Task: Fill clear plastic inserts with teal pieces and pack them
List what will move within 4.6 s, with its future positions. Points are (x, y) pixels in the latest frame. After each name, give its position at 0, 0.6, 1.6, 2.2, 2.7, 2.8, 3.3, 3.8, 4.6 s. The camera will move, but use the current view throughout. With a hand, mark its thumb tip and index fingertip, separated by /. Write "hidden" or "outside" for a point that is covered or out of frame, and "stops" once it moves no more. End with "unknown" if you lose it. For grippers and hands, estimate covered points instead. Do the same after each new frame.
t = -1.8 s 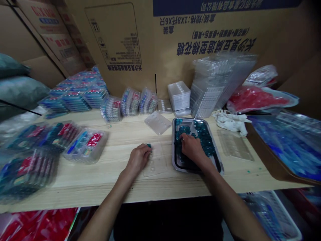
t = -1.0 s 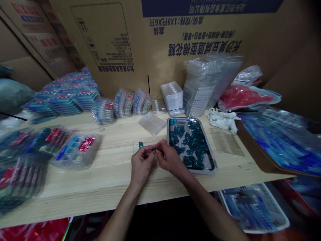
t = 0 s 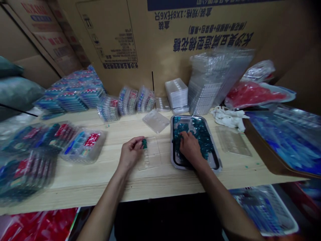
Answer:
clear plastic insert: (150, 153) (150, 153) (150, 153) (148, 150) (146, 148) (147, 150) (149, 151) (148, 152) (153, 148)
small teal piece: (144, 141) (144, 141) (144, 141) (146, 138) (148, 135) (148, 136) (151, 138) (151, 139) (149, 137)
small teal piece: hidden (158, 145) hidden hidden hidden hidden (146, 140) (145, 139) (148, 147)
left hand: (144, 142)/(144, 139) (159, 148)/(156, 145) (140, 145)/(143, 142) (146, 146)/(150, 142) (146, 142)/(149, 140) (146, 140)/(149, 138) (145, 140)/(149, 138) (144, 139)/(147, 137) (147, 144)/(150, 143)
right hand: (183, 139)/(181, 136) (159, 146)/(159, 149) (188, 142)/(181, 134) (183, 143)/(177, 140) (187, 140)/(181, 135) (189, 138)/(185, 134) (190, 137)/(185, 135) (180, 138)/(175, 135) (162, 143)/(158, 140)

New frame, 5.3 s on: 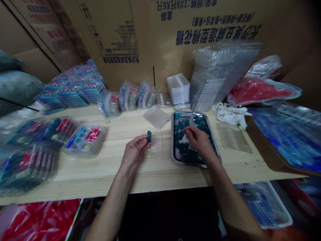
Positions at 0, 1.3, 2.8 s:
small teal piece: hidden (165, 141) (151, 146)
left hand: (146, 140)/(147, 136) (165, 140)/(164, 136) (180, 132)/(174, 131)
right hand: (187, 132)/(182, 132) (173, 139)/(168, 135) (179, 135)/(178, 136)

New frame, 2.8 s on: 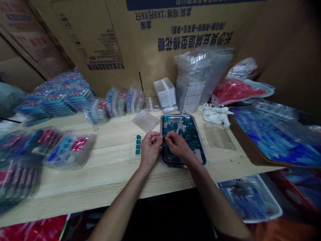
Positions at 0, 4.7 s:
clear plastic insert: (139, 149) (92, 141)
blister tray with red pieces and blue tube: (70, 148) (93, 141)
small teal piece: (138, 137) (87, 130)
small teal piece: (138, 142) (88, 135)
small teal piece: (138, 147) (85, 141)
small teal piece: (137, 152) (78, 150)
small teal piece: (164, 139) (86, 154)
left hand: (165, 136)/(160, 135) (61, 147)/(65, 140)
right hand: (165, 138)/(165, 140) (93, 138)/(95, 137)

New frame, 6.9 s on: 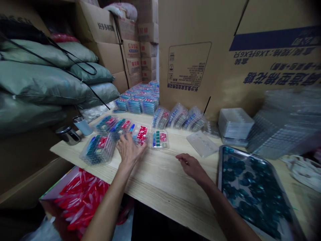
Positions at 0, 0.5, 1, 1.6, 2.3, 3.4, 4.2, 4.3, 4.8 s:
blister tray with red pieces and blue tube: (138, 135) (183, 163) (185, 164) (188, 165) (183, 164) (187, 162) stops
small pale green piece: hidden hidden hidden (191, 177) (201, 165) (195, 165) (198, 165) (198, 165) (196, 168)
left hand: (145, 141)/(131, 133) (182, 170)/(174, 159) (188, 175)/(187, 177) (188, 167)/(187, 171) (188, 173)/(186, 178) (195, 167)/(192, 162) (196, 170)/(191, 164) stops
right hand: (180, 159)/(176, 158) (192, 160)/(190, 159) (198, 171)/(190, 165) (201, 170)/(194, 163) (204, 166)/(203, 169) (200, 167)/(198, 167) (201, 168)/(199, 169) (201, 170)/(199, 169) (198, 170)/(197, 173)

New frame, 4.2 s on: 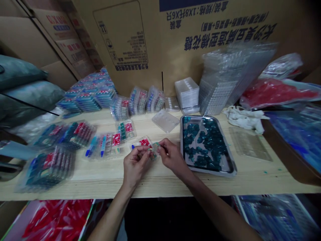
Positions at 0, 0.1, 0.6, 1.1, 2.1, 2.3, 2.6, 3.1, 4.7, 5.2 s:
small stack of clear inserts: (166, 120) (166, 120) (166, 120) (166, 120) (166, 120) (166, 120) (166, 120) (166, 120) (158, 123) (155, 131)
blister tray with red pieces and blue tube: (144, 149) (144, 149) (144, 149) (145, 153) (146, 152) (148, 152) (147, 152) (143, 149) (124, 154) (124, 154)
small pale green piece: (155, 147) (154, 147) (153, 151) (162, 142) (154, 150) (155, 152) hidden hidden hidden (130, 161)
left hand: (151, 152)/(149, 148) (151, 153)/(150, 149) (151, 152)/(149, 150) (142, 147)/(143, 143) (151, 149)/(152, 147) (151, 150)/(154, 149) (152, 153)/(158, 154) (152, 152)/(157, 148) (145, 130)/(146, 130) (153, 125)/(152, 126)
right hand: (158, 148)/(158, 149) (158, 150)/(156, 150) (153, 152)/(155, 154) (164, 144)/(165, 148) (155, 150)/(155, 151) (164, 149)/(160, 148) (164, 154)/(159, 153) (165, 159)/(156, 156) (153, 121)/(154, 114) (156, 128)/(149, 123)

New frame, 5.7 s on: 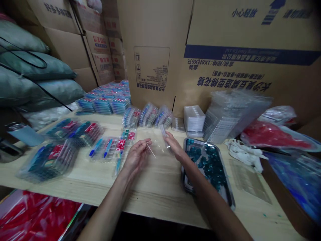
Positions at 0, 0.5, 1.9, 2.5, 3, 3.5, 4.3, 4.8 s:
clear plastic insert: (155, 145) (164, 175) (171, 168) (171, 168) (171, 168) (171, 168) (171, 168) (159, 167)
small teal piece: hidden hidden (195, 159) (186, 154) (190, 157) (189, 166) (171, 159) (145, 158)
left hand: (150, 143)/(149, 145) (155, 174)/(153, 170) (199, 165)/(198, 157) (189, 154)/(187, 150) (194, 159)/(191, 154) (188, 168)/(196, 165) (173, 161)/(171, 157) (148, 160)/(145, 156)
right hand: (163, 138)/(164, 133) (189, 146)/(186, 140) (201, 165)/(195, 160) (201, 166)/(197, 165) (192, 159)/(191, 160) (192, 170)/(189, 166) (184, 175)/(177, 166) (166, 184)/(163, 173)

